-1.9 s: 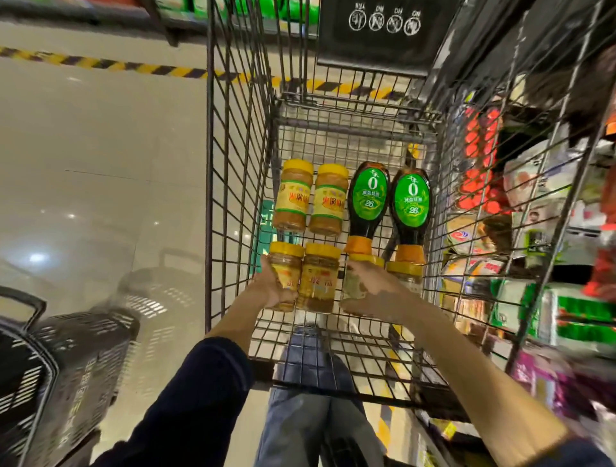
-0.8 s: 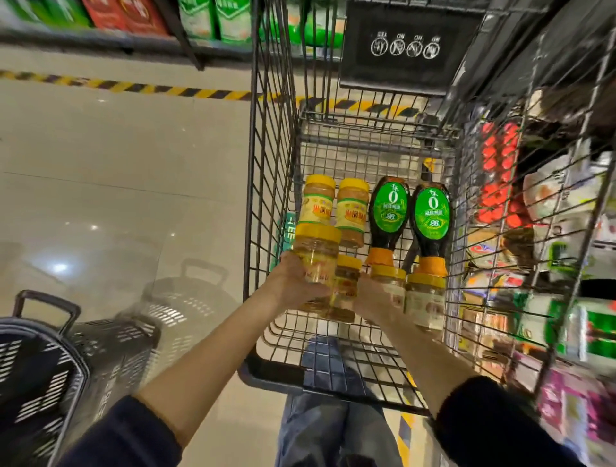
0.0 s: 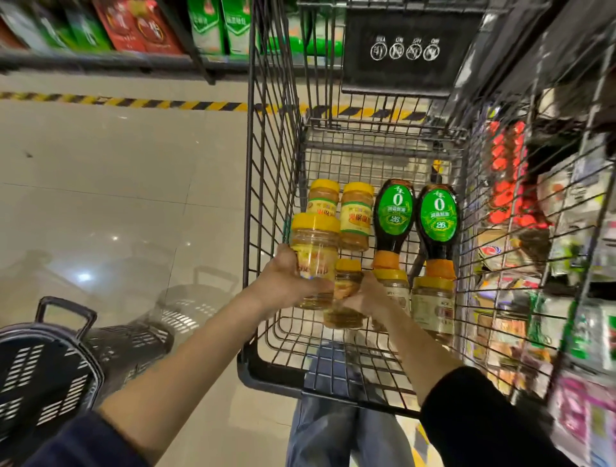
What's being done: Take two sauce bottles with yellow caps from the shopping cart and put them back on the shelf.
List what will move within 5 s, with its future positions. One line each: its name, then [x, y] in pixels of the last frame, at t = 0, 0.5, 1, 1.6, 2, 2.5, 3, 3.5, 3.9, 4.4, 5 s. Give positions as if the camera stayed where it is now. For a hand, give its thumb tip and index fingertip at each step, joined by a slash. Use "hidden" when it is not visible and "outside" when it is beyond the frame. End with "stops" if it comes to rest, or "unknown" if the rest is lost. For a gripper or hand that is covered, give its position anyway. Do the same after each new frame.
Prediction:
yellow-capped sauce jar with yellow label: [315, 260] [323, 235] hidden hidden hidden hidden hidden hidden hidden hidden hidden
yellow-capped sauce jar with yellow label: [345, 294] [397, 266] hidden hidden hidden hidden hidden hidden hidden hidden hidden
left hand: [337, 286]/[313, 254] [343, 276]/[335, 239] unknown
right hand: [325, 307]/[352, 279] [384, 292]/[403, 241] unknown

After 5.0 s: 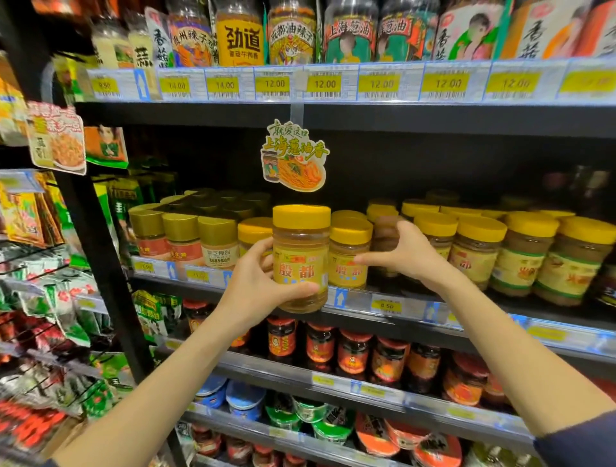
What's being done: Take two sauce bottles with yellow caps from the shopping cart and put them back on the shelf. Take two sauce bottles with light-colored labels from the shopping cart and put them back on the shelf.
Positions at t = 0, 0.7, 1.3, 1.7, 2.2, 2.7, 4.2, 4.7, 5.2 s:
yellow-capped sauce jar with yellow label: [301, 257] [401, 255] [408, 238] [401, 258] [398, 259] stops
left hand: [317, 290]/[289, 238] [419, 287]/[381, 232] [380, 294]/[364, 247] [356, 315]/[353, 271] [353, 320]/[352, 275] [323, 318]/[321, 275] outside outside outside
right hand: [352, 259]/[373, 222] [395, 231]/[397, 206] [406, 216]/[410, 186] [396, 252]/[404, 215] [393, 254]/[401, 217] [393, 250]/[391, 207] outside outside outside

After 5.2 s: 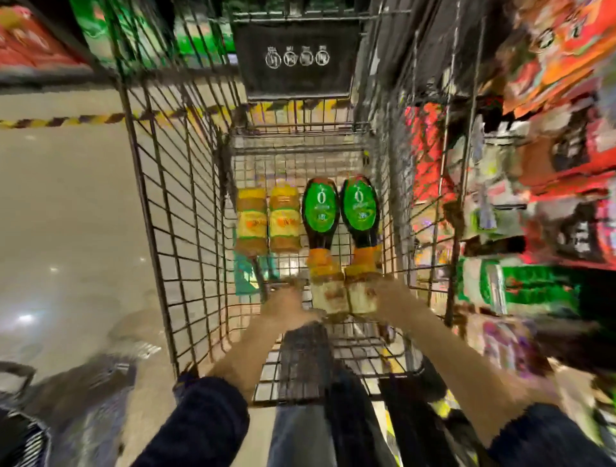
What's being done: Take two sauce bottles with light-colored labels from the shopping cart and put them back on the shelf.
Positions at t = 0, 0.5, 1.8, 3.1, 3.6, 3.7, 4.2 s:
yellow-capped sauce jar with cream label: [328, 291] [330, 291] [288, 291] hidden hidden hidden hidden
left hand: [327, 311]/[305, 285] [344, 306]/[310, 282] [301, 312]/[282, 278] unknown
right hand: [362, 311]/[364, 289] [372, 306]/[375, 279] [340, 317]/[348, 292] unknown

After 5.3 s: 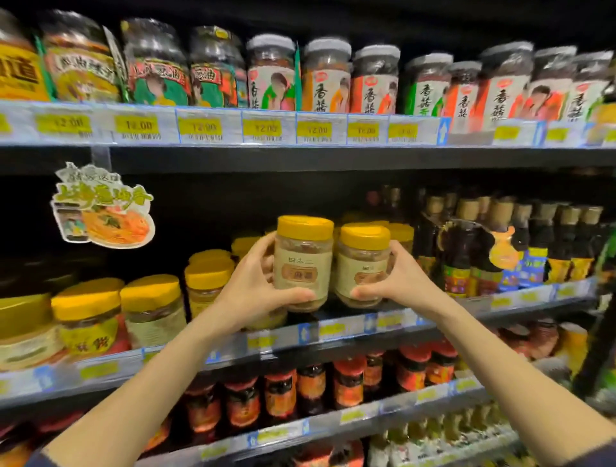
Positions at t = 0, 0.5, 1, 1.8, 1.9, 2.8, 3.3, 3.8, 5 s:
yellow-capped sauce jar with cream label: [303, 263] [271, 279] [269, 290] [335, 285] [349, 283] [372, 263] [357, 281] [352, 286] hidden
yellow-capped sauce jar with cream label: [362, 266] [314, 285] [308, 290] hidden hidden [312, 291] [312, 291] [312, 291] hidden
left hand: [314, 296]/[289, 231] [289, 315]/[251, 250] [292, 325]/[248, 257] [361, 316]/[307, 254] [373, 314]/[318, 255] [347, 323]/[317, 276] [315, 359]/[291, 328] [315, 363]/[292, 328] outside
right hand: [353, 296]/[369, 251] [308, 312]/[312, 277] [303, 325]/[308, 300] [369, 263]/[332, 233] [370, 266]/[333, 234] [382, 252]/[354, 224] [355, 278]/[349, 244] [351, 288]/[341, 251] outside

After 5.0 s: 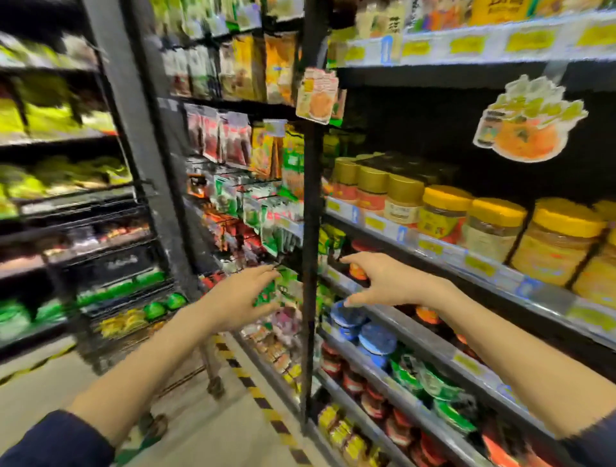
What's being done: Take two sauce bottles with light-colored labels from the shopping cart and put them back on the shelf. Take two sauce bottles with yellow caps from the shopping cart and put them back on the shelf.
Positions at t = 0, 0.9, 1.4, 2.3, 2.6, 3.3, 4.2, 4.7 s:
yellow-capped jar with green-edged yellow label: [112, 327] [112, 327] [112, 327] [109, 330] [109, 332] [106, 324] [98, 217] [119, 144]
yellow-capped jar with green-edged yellow label: [134, 320] [134, 320] [134, 320] [131, 321] [131, 327] [130, 320] [135, 214] [158, 147]
left hand: [285, 305]/[282, 268] [70, 296]/[63, 282] [97, 294]/[89, 291] [123, 332]/[107, 342] [118, 337]/[112, 341] [121, 318]/[113, 336] [111, 226]/[100, 224] [129, 161]/[119, 148]
right hand: [340, 301]/[339, 255] [128, 276]/[128, 256] [135, 284]/[136, 274] [124, 329]/[138, 327] [124, 334]/[140, 332] [123, 327]/[133, 327] [136, 227]/[137, 216] [152, 165]/[159, 149]

